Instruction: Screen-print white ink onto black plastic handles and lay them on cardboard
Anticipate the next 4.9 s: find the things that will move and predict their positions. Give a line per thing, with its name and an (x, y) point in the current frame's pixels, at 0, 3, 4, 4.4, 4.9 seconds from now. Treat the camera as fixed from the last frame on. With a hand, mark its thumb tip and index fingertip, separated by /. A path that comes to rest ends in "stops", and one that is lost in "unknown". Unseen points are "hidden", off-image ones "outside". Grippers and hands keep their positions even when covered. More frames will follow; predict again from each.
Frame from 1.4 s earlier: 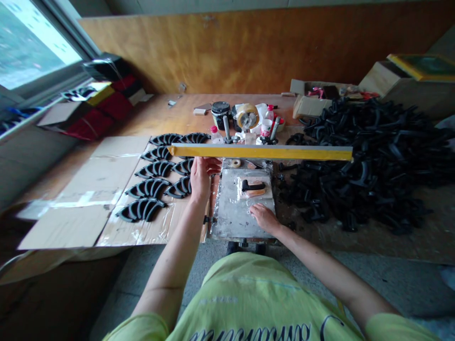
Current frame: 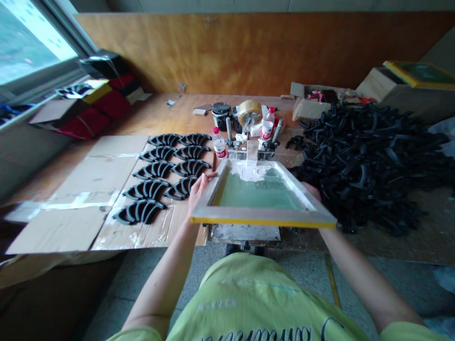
screen-printing frame with yellow edge: (256, 193) (250, 164) (256, 197) (252, 205) (253, 205)
small wooden squeegee: (252, 152) (252, 152) (252, 152) (252, 163) (250, 181)
left hand: (207, 175)/(216, 177) (195, 215)/(189, 222) (209, 174)/(219, 177) (224, 198)/(220, 190) (223, 198)/(220, 191)

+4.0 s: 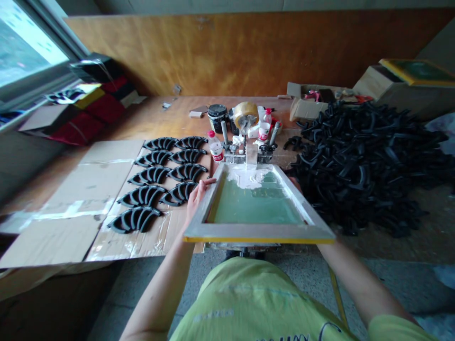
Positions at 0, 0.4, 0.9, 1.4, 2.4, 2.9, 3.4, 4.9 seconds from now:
screen-printing frame with yellow edge: (255, 202) (251, 211) (251, 210) (251, 208) (258, 167) (258, 167) (254, 203) (267, 161)
small wooden squeegee: (252, 154) (250, 170) (247, 189) (248, 158) (251, 151) stops
black plastic handle: hidden hidden hidden hidden hidden (255, 190) hidden (170, 230)
left hand: (204, 181)/(215, 183) (221, 204)/(218, 194) (221, 203)/(218, 196) (210, 189)/(216, 188) unknown
right hand: (275, 186)/(272, 181) (250, 172)/(247, 170) (250, 192)/(248, 194) (257, 154)/(256, 140) (302, 189)/(300, 185) (260, 193)/(254, 191) (279, 174)/(276, 171) (279, 166)/(279, 164)

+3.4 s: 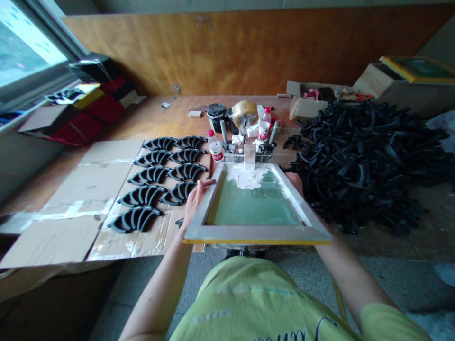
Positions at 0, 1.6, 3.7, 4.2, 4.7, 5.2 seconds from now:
screen-printing frame with yellow edge: (253, 202) (266, 160) (251, 209) (275, 162) (255, 202) (250, 208)
small wooden squeegee: (250, 154) (250, 154) (250, 154) (250, 154) (250, 154) (251, 170)
left hand: (203, 182)/(214, 183) (198, 161)/(210, 160) (213, 193)/(218, 193) (201, 157)/(211, 161) (208, 184)/(216, 185) (221, 201)/(217, 193)
right hand: (278, 173)/(275, 170) (278, 165)/(278, 163) (286, 165)/(279, 167) (244, 203)/(239, 196) (276, 171)/(270, 165) (254, 173)/(253, 171)

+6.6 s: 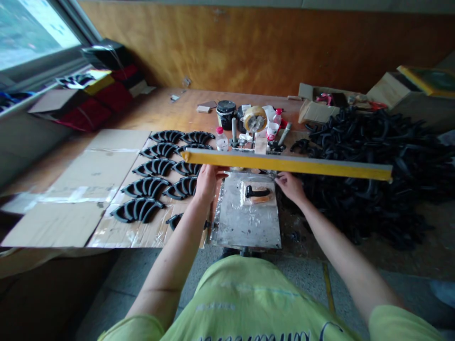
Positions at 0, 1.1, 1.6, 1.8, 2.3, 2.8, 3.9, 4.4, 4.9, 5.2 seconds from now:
screen-printing frame with yellow edge: (283, 164) (272, 166) (272, 166) (267, 179) (254, 210) (254, 208) (274, 180) (274, 150) stops
small wooden squeegee: (261, 145) (261, 145) (261, 145) (261, 145) (261, 145) (255, 187) (260, 146) stops
black plastic handle: (257, 192) hidden (167, 226) stops
black plastic handle: hidden hidden (256, 192) (255, 193) hidden hidden (257, 194) (234, 202) (163, 238) (144, 243)
right hand: (278, 179)/(277, 175) (297, 204)/(294, 202) (263, 196)/(256, 193) (257, 198)/(252, 192) (282, 171)/(282, 161) (259, 189)/(256, 190) (288, 170)/(286, 167) (248, 208)/(245, 205) (202, 236)/(196, 229) (191, 236)/(189, 229)

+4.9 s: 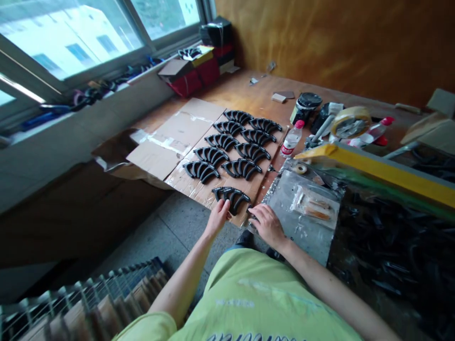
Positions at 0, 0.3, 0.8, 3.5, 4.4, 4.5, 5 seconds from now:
black plastic handle: (233, 198) (233, 198) (233, 198) (233, 198) (233, 198) (233, 198) (235, 187)
black plastic handle: (225, 206) (203, 200) (209, 195) hidden (215, 186) stops
white wiping cloth: hidden hidden hidden (399, 193) (287, 224) (278, 223) (283, 218)
left hand: (229, 201)/(229, 208) (205, 198)/(208, 205) (211, 195)/(209, 201) (292, 221)/(288, 227) (281, 224)/(287, 215) (273, 221)/(279, 210) (239, 192)/(238, 191)
right hand: (250, 219)/(247, 211) (236, 213)/(236, 206) (234, 210)/(235, 202) (410, 193)/(412, 187) (286, 229)/(285, 216) (276, 229)/(277, 213) (281, 220)/(282, 216)

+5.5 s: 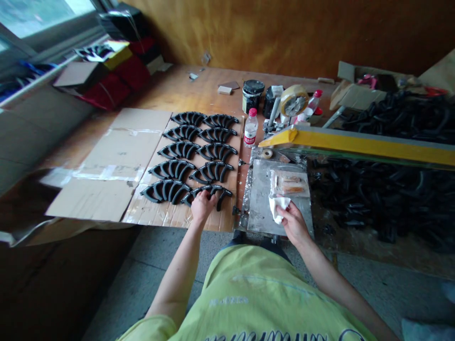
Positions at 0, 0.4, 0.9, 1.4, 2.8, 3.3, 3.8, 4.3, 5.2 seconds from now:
black plastic handle: (215, 193) (222, 190) (257, 203) (260, 205) (247, 201) (235, 201) (207, 215) (180, 209) (181, 201)
white wiping cloth: (279, 207) (279, 214) (271, 218) (268, 215) (308, 206) (324, 142) hidden hidden hidden
left hand: (213, 196)/(210, 196) (221, 194)/(217, 194) (271, 221)/(261, 211) (274, 225)/(265, 212) (254, 209)/(250, 200) (244, 211)/(236, 206) (215, 216)/(208, 213) (190, 206)/(188, 206) (189, 199)/(189, 201)
right hand: (277, 207)/(277, 199) (277, 209)/(276, 204) (274, 216)/(261, 212) (266, 211)/(258, 207) (305, 199)/(304, 196) (329, 139)/(330, 135) (299, 180)/(294, 180) (213, 204)/(215, 203) (217, 202)/(217, 197)

